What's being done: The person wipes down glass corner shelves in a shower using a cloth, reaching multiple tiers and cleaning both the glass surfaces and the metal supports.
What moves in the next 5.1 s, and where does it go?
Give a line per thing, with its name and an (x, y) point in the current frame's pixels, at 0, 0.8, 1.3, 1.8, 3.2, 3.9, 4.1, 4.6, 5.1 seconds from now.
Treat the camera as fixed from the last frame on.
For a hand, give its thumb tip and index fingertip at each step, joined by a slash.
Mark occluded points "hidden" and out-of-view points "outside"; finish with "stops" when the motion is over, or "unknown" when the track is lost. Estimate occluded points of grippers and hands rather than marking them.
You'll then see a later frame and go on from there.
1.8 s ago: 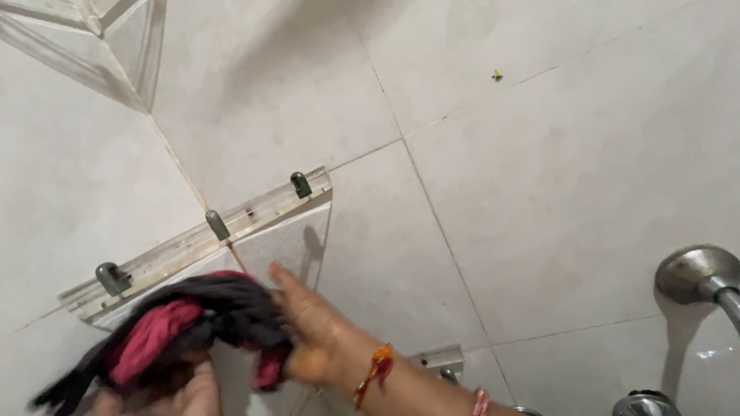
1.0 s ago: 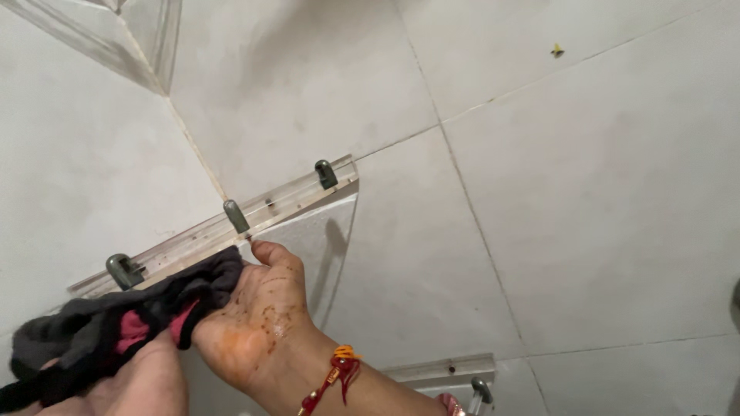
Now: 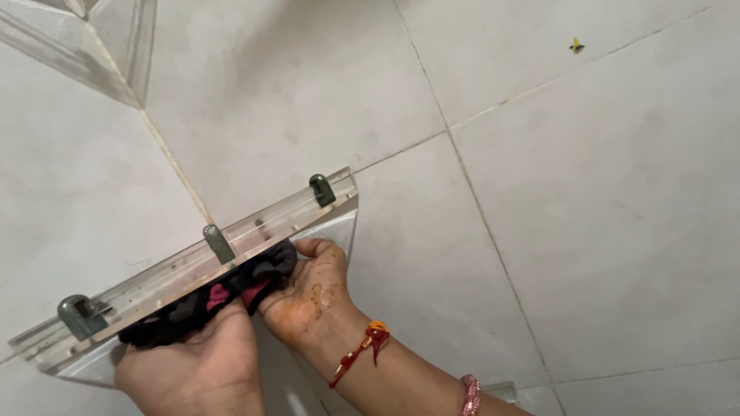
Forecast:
pink and dark gray cloth: (217, 297) (293, 261) (320, 260) (89, 375) (257, 282) (412, 162) (356, 186) (318, 162) (305, 187)
left hand: (141, 296)/(144, 260) (224, 272)/(238, 241) (242, 286)/(260, 251) outside/(12, 342) (189, 304)/(197, 267) (327, 193)/(351, 159) (277, 200)/(289, 169) (361, 208)/(351, 140) (298, 240)/(295, 175)
right hand: (300, 243)/(258, 237) (374, 216)/(336, 214) (407, 231)/(384, 220) (245, 316)/(204, 307) (298, 246)/(285, 240) (469, 162)/(445, 161) (411, 183)/(394, 175) (341, 217)/(369, 144) (305, 257)/(315, 168)

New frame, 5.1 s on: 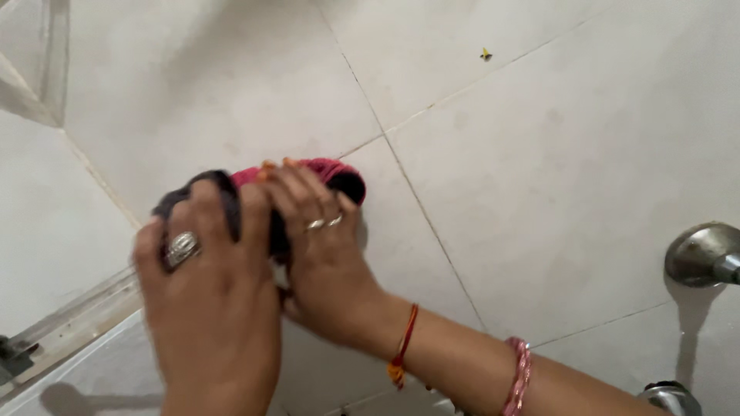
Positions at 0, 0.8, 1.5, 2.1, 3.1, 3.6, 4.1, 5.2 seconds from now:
pink and dark gray cloth: (257, 199) (18, 290) (124, 289) outside outside (89, 383) (164, 314) (285, 272)
right hand: (262, 268)/(265, 179) (14, 404)/outside (280, 250)/(267, 180) (32, 415)/outside outside (166, 401)/(136, 349) (230, 361)/(194, 323) (311, 268)/(274, 239)

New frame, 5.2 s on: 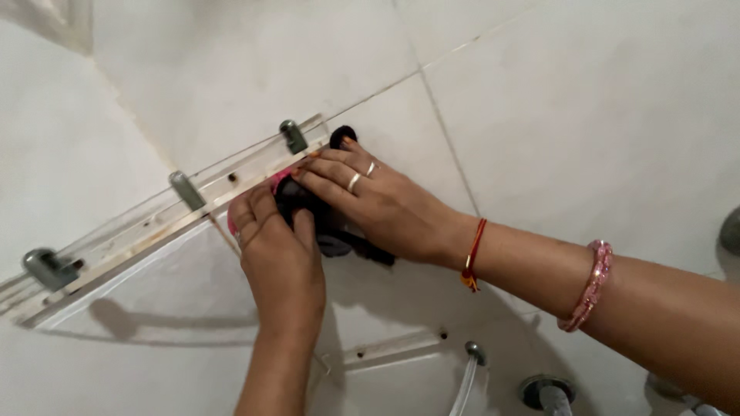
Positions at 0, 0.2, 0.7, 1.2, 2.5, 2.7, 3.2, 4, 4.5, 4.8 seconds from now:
pink and dark gray cloth: (314, 208) (342, 218) (349, 245) (354, 240) (318, 277) (263, 207) (333, 326) (355, 327) (406, 302) (314, 222)
left hand: (305, 218)/(270, 182) (359, 253)/(324, 207) (350, 273)/(340, 220) (375, 275)/(360, 213) (318, 309)/(323, 254) (271, 242)/(274, 194) (334, 348)/(335, 308) (355, 361)/(342, 308) (415, 318)/(414, 282) (337, 267)/(344, 217)
right hand: (340, 205)/(305, 173) (384, 258)/(349, 215) (396, 257)/(365, 231) (399, 297)/(383, 226) (368, 279)/(346, 269) (315, 222)/(293, 206) (378, 326)/(360, 317) (382, 319)/(362, 311) (460, 313)/(443, 299) (380, 268)/(365, 245)

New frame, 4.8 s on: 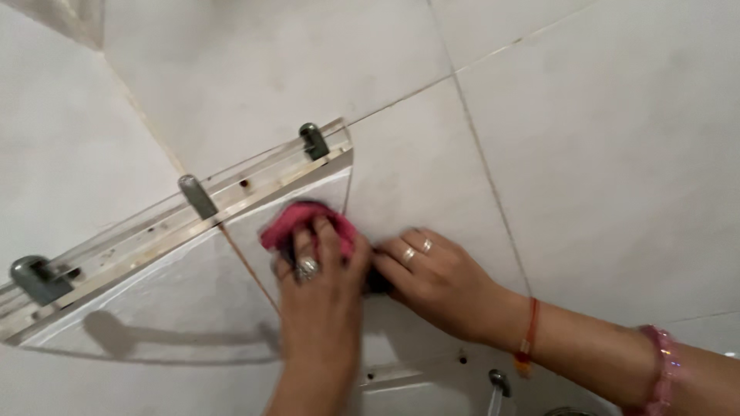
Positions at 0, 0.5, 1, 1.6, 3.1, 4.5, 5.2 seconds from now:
pink and dark gray cloth: (324, 237) (207, 268) outside outside outside outside outside
left hand: (346, 285)/(355, 231) (250, 303)/(238, 277) outside outside outside outside outside
right hand: (393, 289)/(378, 264) (271, 323)/(261, 296) outside outside outside outside outside

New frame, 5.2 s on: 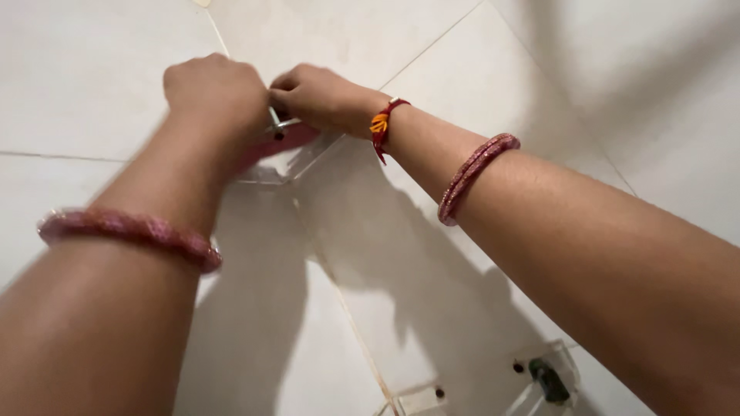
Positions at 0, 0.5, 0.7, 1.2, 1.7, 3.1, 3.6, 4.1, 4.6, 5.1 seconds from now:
pink and dark gray cloth: (275, 133) (337, 104) (384, 164) (357, 111) (329, 131) (113, 172) (216, 191) (304, 214) (346, 311) (280, 270)
left hand: (261, 126)/(246, 108) outside (374, 73)/(381, 39) (366, 143)/(410, 93) (297, 205)/(343, 171) (127, 245)/(109, 155) (200, 227)/(201, 191) (311, 239)/(301, 201) (343, 358)/(329, 297) (265, 306)/(272, 272)
right hand: (258, 89)/(268, 116) (338, 37)/outside (396, 94)/(402, 16) (355, 213)/(387, 130) (323, 270)/(334, 200) (146, 264)/(178, 184) (211, 246)/(224, 174) (311, 235)/(309, 205) (362, 342)/(364, 315) (304, 322)/(280, 273)

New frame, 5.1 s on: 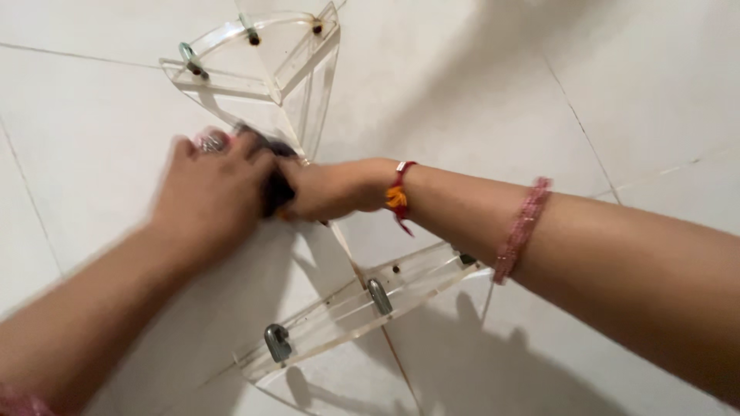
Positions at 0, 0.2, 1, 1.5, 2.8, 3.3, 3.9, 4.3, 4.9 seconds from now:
pink and dark gray cloth: (266, 171) (222, 110) (293, 220) (317, 91) (345, 68) (331, 119) (419, 231) (409, 65) (313, 97)
left hand: (254, 199)/(259, 172) (202, 131)/(213, 101) (282, 257)/(269, 210) (322, 109)/(282, 54) (325, 50)/(332, 26) (317, 155)/(315, 92) (396, 257)/(403, 216) (389, 77)/(406, 35) (299, 118)/(306, 66)
right hand: (288, 214)/(270, 176) (237, 146)/(219, 90) (296, 225)/(266, 191) (347, 69)/(337, 59) (374, 34)/(369, 31) (361, 118)/(345, 103) (439, 238)/(422, 224) (439, 76)/(432, 48) (336, 92)/(330, 86)

